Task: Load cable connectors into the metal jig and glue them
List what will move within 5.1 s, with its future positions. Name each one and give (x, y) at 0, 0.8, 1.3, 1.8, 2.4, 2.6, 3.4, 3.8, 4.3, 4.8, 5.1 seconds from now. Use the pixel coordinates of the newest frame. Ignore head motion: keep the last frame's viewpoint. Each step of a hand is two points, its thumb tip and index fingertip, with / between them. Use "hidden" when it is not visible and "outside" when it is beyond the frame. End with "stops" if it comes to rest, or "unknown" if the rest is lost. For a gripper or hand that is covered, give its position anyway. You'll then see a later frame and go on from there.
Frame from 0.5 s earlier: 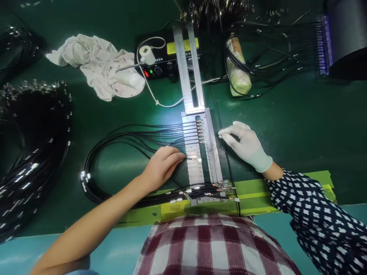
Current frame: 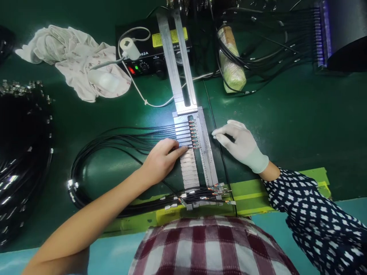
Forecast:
looped black cable bundle with white labels: (74, 180) (65, 187) (64, 189) (68, 184) (69, 183) (71, 183) (48, 210) (48, 210) (24, 182) (23, 181) (26, 175)
left hand: (178, 154)/(188, 149) (172, 165)/(182, 158) (170, 163)/(173, 160) (173, 159)/(177, 156) (175, 159)/(181, 155) (174, 160)/(184, 154) (181, 112)/(178, 111) (180, 178)/(175, 164) (144, 188)/(144, 180) (133, 181)/(136, 180) (159, 167)/(161, 161)
right hand: (217, 133)/(212, 136) (217, 135)/(212, 137) (217, 135)/(212, 137) (217, 135)/(212, 137) (217, 134)/(212, 137) (217, 134)/(212, 137) (203, 147)/(200, 141) (204, 143)/(201, 135) (205, 143)/(201, 135) (205, 143)/(202, 135) (217, 140)/(211, 135)

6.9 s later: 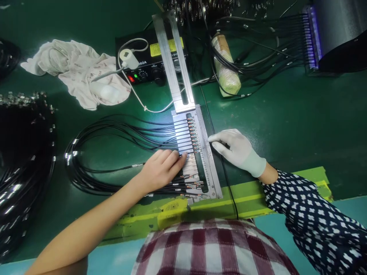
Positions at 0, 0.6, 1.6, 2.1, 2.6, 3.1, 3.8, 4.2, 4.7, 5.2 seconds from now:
looped black cable bundle with white labels: (71, 157) (67, 160) (61, 166) (71, 160) (68, 166) (43, 198) (40, 203) (47, 187) (58, 171) (60, 171)
left hand: (176, 163)/(189, 156) (172, 163)/(183, 154) (185, 162)/(193, 157) (186, 161)/(194, 157) (181, 166)/(191, 157) (173, 168)/(185, 159) (169, 190)/(171, 182) (160, 188)/(162, 186) (158, 189)/(159, 187) (173, 176)/(173, 174)
right hand: (214, 142)/(207, 142) (214, 141)/(207, 142) (214, 142)/(208, 143) (214, 142)/(208, 143) (214, 141)/(208, 142) (216, 148)/(210, 147) (213, 174)/(207, 170) (217, 163)/(209, 160) (216, 153)/(209, 153) (216, 152)/(210, 153)

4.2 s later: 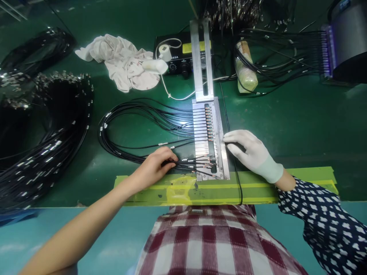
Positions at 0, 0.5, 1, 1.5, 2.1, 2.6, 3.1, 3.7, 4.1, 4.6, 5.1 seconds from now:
looped black cable bundle with white labels: (103, 130) (108, 124) (110, 123) (109, 122) (120, 118) (116, 121) (108, 125) (111, 123) (116, 120) (123, 117) (114, 123)
left hand: (174, 162)/(177, 161) (173, 162)/(174, 162) (187, 154)/(187, 154) (189, 153)/(197, 149) (190, 147)/(202, 143) (188, 153)/(198, 145) (178, 162)/(176, 163) (183, 157)/(186, 155) (190, 154)/(201, 148) (194, 151)/(206, 147) (192, 160)/(197, 155)
right hand: (230, 145)/(222, 142) (229, 138)/(222, 138) (229, 138)/(223, 138) (228, 138)/(222, 138) (228, 138)/(223, 138) (228, 138)/(222, 138) (230, 142)/(224, 142) stops

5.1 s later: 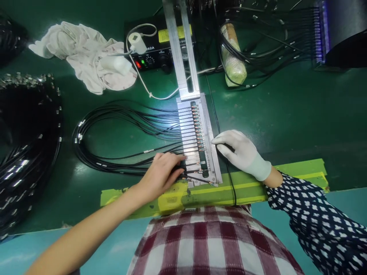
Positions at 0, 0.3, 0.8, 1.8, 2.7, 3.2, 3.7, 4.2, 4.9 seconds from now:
looped black cable bundle with white labels: (78, 138) (77, 138) (85, 133) (75, 141) (82, 137) (82, 136) (77, 142) (81, 139) (85, 134)
left hand: (181, 166)/(186, 159) (177, 164)/(186, 160) (180, 160)/(192, 153) (181, 176)/(182, 173) (175, 163)/(191, 159) (175, 165)/(190, 158) (178, 175)/(181, 176) (165, 168)/(183, 162) (168, 168)/(184, 163)
right hand: (219, 144)/(213, 144) (219, 144)/(213, 144) (218, 143)/(213, 144) (220, 149)/(213, 149) (220, 147)/(214, 148) (219, 147)/(214, 148) (220, 147)/(214, 148) (219, 147)/(214, 148) (225, 165)/(211, 162)

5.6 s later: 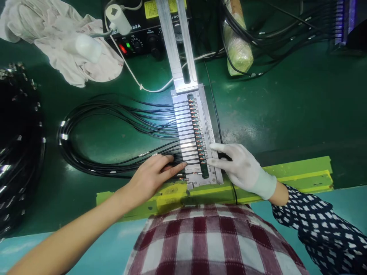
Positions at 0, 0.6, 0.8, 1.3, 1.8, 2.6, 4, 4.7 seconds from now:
left hand: (167, 171)/(184, 164) (167, 175)/(183, 167) (169, 179)/(172, 175) (172, 195)/(176, 188) (148, 185)/(151, 180) (171, 178)/(188, 170) (169, 190)/(174, 184) (156, 194)/(156, 187)
right hand: (228, 163)/(209, 162) (227, 163)/(209, 161) (226, 165)/(210, 161) (222, 164)/(211, 160) stops

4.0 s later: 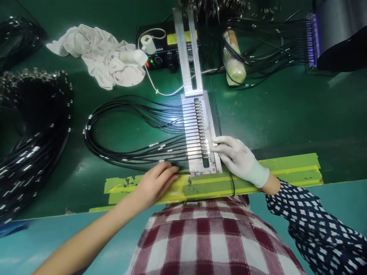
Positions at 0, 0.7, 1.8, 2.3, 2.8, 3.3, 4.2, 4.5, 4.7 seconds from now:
looped black cable bundle with white labels: (88, 129) (86, 131) (90, 128) (92, 136) stops
tape-wrapped glue syringe: (233, 58) (233, 58) (233, 58) (233, 58) (233, 58) (233, 58) (253, 95) (264, 116) (275, 137)
black cable bundle with clamped ends: (261, 50) (261, 50) (261, 50) (261, 50) (277, 33) (325, 55) (335, 10) stops
left hand: (174, 176)/(178, 171) (161, 181)/(161, 175) (182, 169)/(193, 162) (177, 172)/(190, 165) (191, 164)/(202, 162) (234, 98)/(232, 82) unknown
right hand: (221, 152)/(212, 150) (221, 152)/(212, 150) (221, 152)/(212, 151) (221, 153)/(213, 153) (219, 65)/(232, 27) (337, 65)/outside outside unknown

